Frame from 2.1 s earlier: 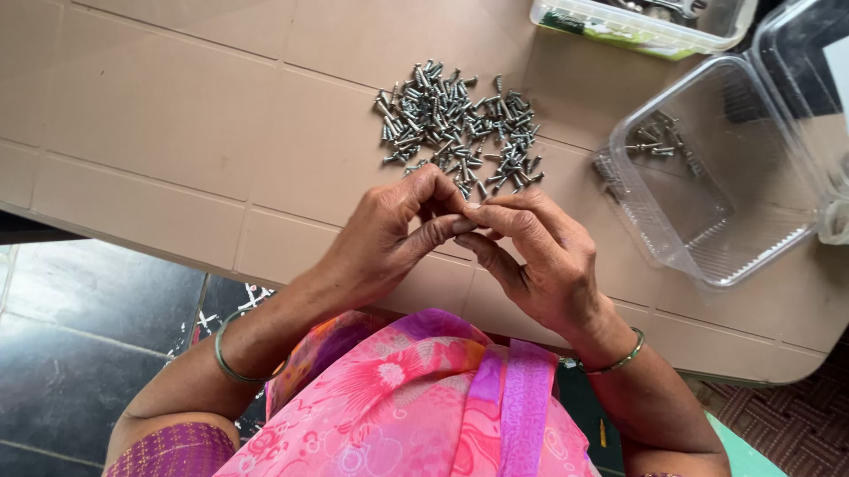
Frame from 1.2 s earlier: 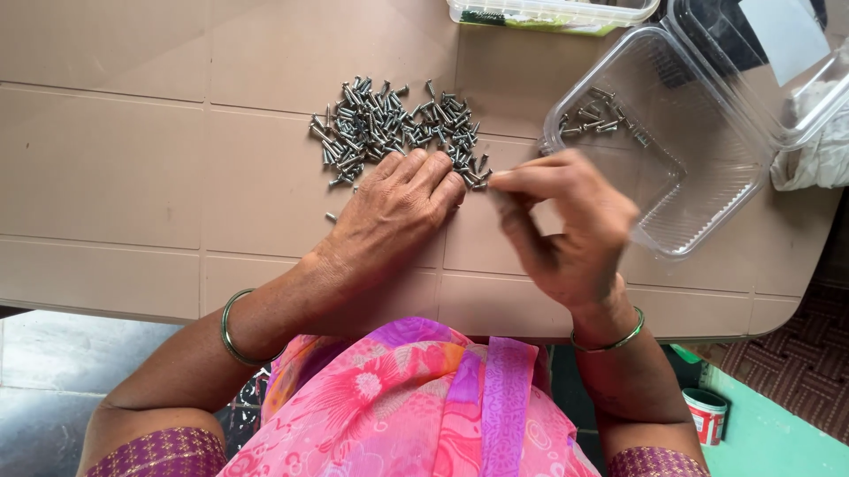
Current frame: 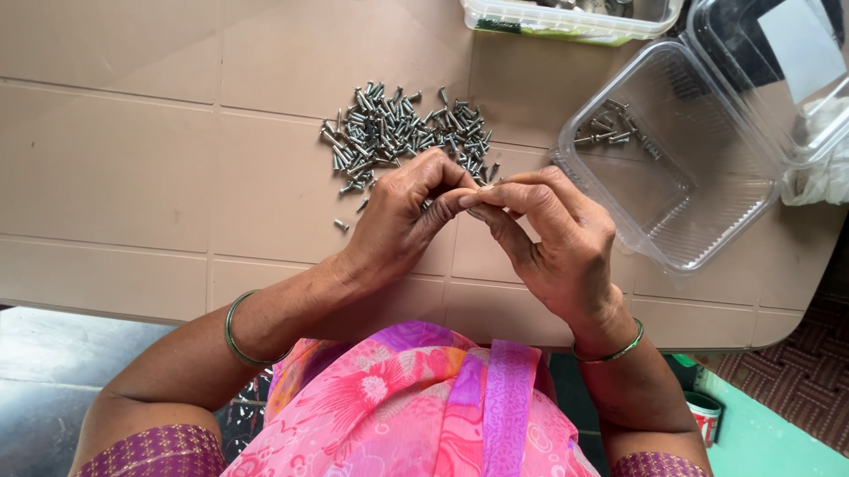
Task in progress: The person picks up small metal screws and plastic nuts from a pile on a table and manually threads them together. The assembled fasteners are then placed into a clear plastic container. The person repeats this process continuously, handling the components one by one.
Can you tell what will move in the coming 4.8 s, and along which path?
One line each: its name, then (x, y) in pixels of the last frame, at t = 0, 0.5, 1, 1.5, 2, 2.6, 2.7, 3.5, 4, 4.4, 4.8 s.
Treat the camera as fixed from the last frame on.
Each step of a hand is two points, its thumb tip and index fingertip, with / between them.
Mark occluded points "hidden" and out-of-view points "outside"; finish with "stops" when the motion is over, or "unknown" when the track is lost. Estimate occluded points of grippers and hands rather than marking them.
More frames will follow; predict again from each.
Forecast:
small metal screw: (476, 197) (590, 138) hidden hidden hidden hidden hidden hidden hidden hidden hidden
small metal screw: hidden hidden hidden (495, 186) (583, 143) hidden hidden hidden hidden hidden hidden
small metal screw: hidden hidden hidden hidden hidden hidden hidden hidden hidden (531, 173) (614, 167)
left hand: (475, 197)/(465, 193) (483, 207)/(492, 183) (467, 180)/(462, 160) (489, 191)/(474, 185) (477, 202)/(469, 179) (489, 196)/(478, 186) (490, 197)/(479, 186) (492, 157)/(510, 136) (517, 155)/(511, 142) (525, 180)/(521, 169) (517, 187)/(542, 162)
right hand: (473, 208)/(490, 188) (607, 135)/(626, 123) (524, 170)/(537, 165) (510, 196)/(519, 183) (584, 148)/(595, 155) (493, 199)/(503, 181) (498, 196)/(508, 184) (628, 157)/(645, 155) (534, 175)/(548, 148) (541, 186)/(543, 171) (628, 173)/(642, 170)

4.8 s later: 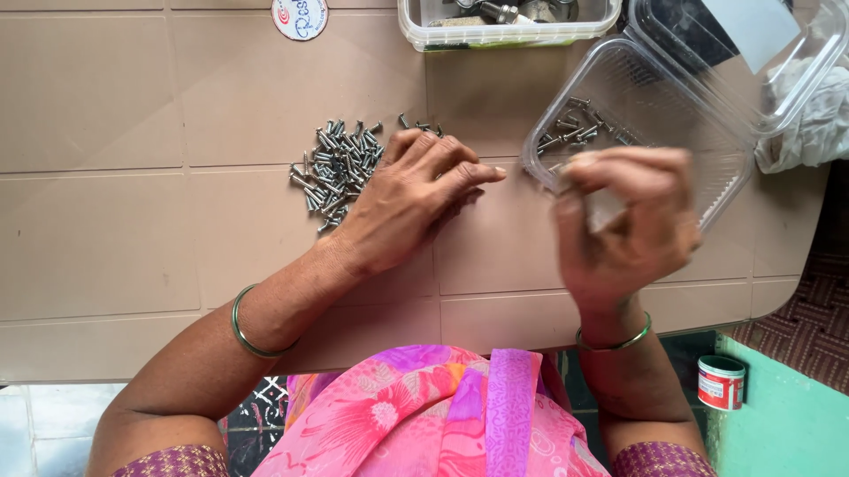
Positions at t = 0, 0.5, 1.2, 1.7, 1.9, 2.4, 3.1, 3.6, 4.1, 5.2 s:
small metal screw: hidden hidden hidden hidden (481, 184) (515, 196) hidden hidden hidden hidden
left hand: (475, 197)/(495, 169) (451, 185)/(467, 170) (479, 179)/(460, 169) (469, 206)/(459, 184) (479, 191)/(464, 178) (466, 194)/(445, 178) (439, 177)/(422, 158) (451, 185)/(429, 171) (445, 186)/(456, 161) (464, 186)/(449, 156)
right hand: (573, 173)/(583, 170) (580, 162)/(599, 158) (483, 196)/(490, 175) (546, 176)/(563, 175) (501, 195)/(511, 177) (522, 193)/(540, 197) (506, 200)/(517, 201) (500, 194)/(514, 192) (495, 187)/(505, 182) (549, 160)/(558, 160)

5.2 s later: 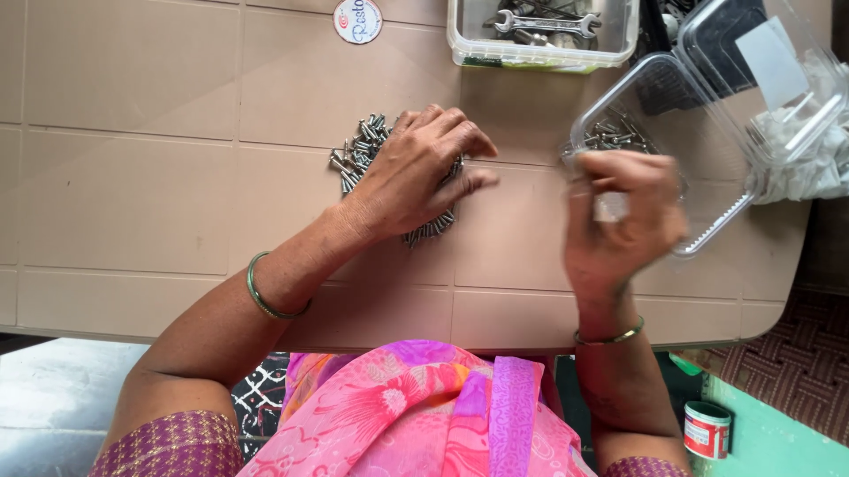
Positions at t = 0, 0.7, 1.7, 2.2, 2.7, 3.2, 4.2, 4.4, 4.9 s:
small metal screw: hidden hidden hidden hidden hidden hidden (476, 160) (471, 161) (497, 181)
left hand: (493, 181)/(480, 153) (468, 164)/(456, 149) (449, 188)/(441, 186) (488, 186)/(461, 181) (497, 196)/(480, 185) (470, 162)/(460, 152) (436, 157)/(436, 155) (450, 160)/(443, 154) (490, 189)/(480, 170)
right hand: (578, 159)/(587, 159) (546, 184)/(557, 181) (598, 162)/(611, 163) (480, 197)/(498, 180) (492, 195)/(507, 189) (601, 167)/(611, 171) (489, 174)/(491, 162) (473, 181)/(480, 163) (499, 182)/(504, 173)

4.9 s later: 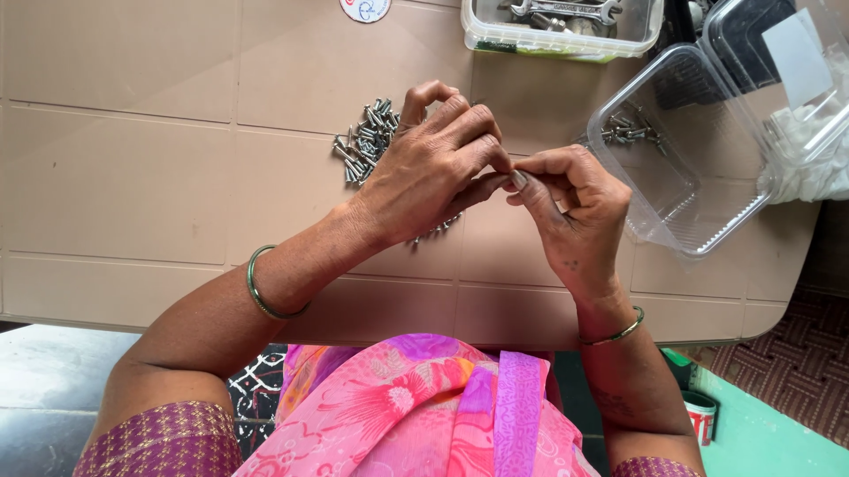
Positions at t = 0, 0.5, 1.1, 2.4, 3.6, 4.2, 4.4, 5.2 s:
small metal screw: (513, 174) (691, 135) hidden hidden hidden hidden hidden hidden
left hand: (506, 182)/(497, 162) (462, 172)/(454, 173) (458, 186)/(449, 174) (449, 192)/(455, 157) (464, 184)/(465, 171) (502, 177)/(491, 161) (505, 175)/(500, 157) (497, 162)/(485, 152)
right hand: (516, 175)/(522, 166) (721, 137)/(728, 142) (539, 166)/(554, 162) (494, 188)/(505, 171) (658, 152)/(674, 156) (503, 187)/(515, 161) (521, 186)/(533, 169) (510, 177)/(525, 149)

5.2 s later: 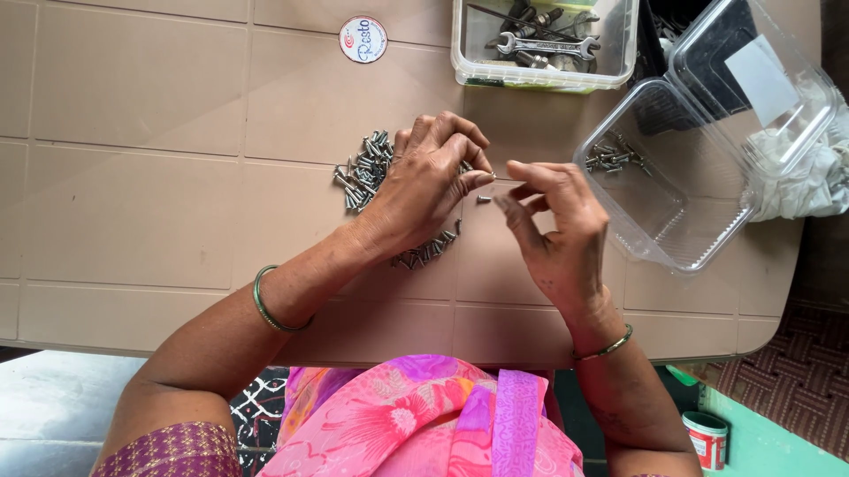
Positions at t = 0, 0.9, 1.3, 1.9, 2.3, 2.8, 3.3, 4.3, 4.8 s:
small metal screw: hidden hidden (538, 199) (651, 151) hidden hidden hidden hidden hidden
small metal screw: hidden hidden hidden hidden hidden hidden hidden (480, 220) (646, 137)
left hand: (488, 181)/(477, 172) (494, 224)/(503, 207) (535, 202)/(524, 187) (410, 131)/(386, 116) (357, 166)/(345, 149) (438, 225)/(426, 217) (388, 190)/(384, 176) (462, 221)/(455, 209) (355, 160)/(357, 144)
right hand: (500, 195)/(514, 169) (567, 183)/(582, 186) (538, 197)/(546, 183) (661, 151)/(669, 140) (604, 149)/(621, 152) (463, 239)/(467, 206) (633, 156)/(645, 162) (477, 238)/(478, 204) (639, 144)/(653, 141)

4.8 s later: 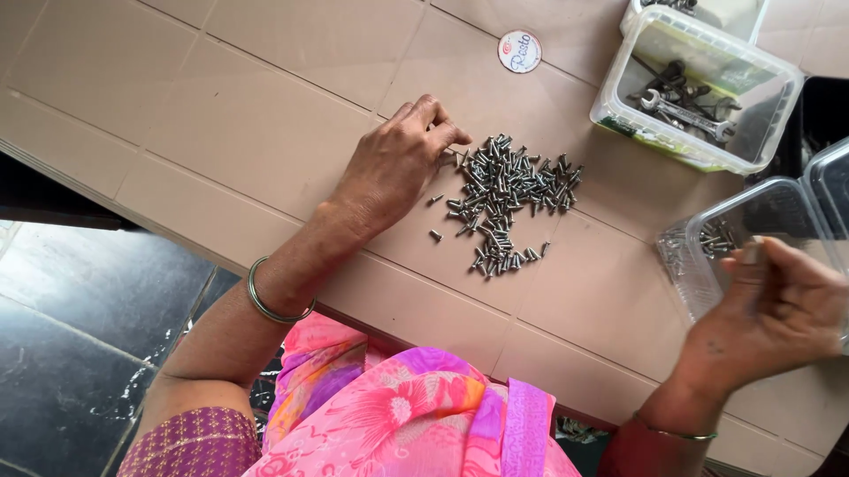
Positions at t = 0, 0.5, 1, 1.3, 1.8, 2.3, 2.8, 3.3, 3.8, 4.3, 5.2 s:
small metal screw: hidden hidden hidden hidden hidden hidden hidden (526, 250) (727, 212) hidden hidden
small metal screw: hidden hidden hidden hidden hidden hidden hidden hidden (511, 213) (511, 213) (748, 223)
left hand: (451, 157)/(459, 143) (477, 158)/(459, 144) (529, 238)/(520, 223) (467, 165)/(447, 152) (477, 168)/(460, 156) (516, 216)/(509, 202) (464, 187)/(459, 181) (513, 262)/(513, 238) (498, 216)/(485, 197) (502, 210)/(494, 194) (504, 218)/(505, 213)
right hand: (746, 244)/(762, 246) (644, 250)/(660, 247) (572, 262)/(578, 258) (760, 251)/(769, 260) (618, 248)/(632, 248) (596, 243)/(604, 241) (690, 250)/(704, 257) (531, 259)/(538, 249) (728, 225)/(739, 237) (630, 229)/(643, 235) (737, 231)/(746, 244)

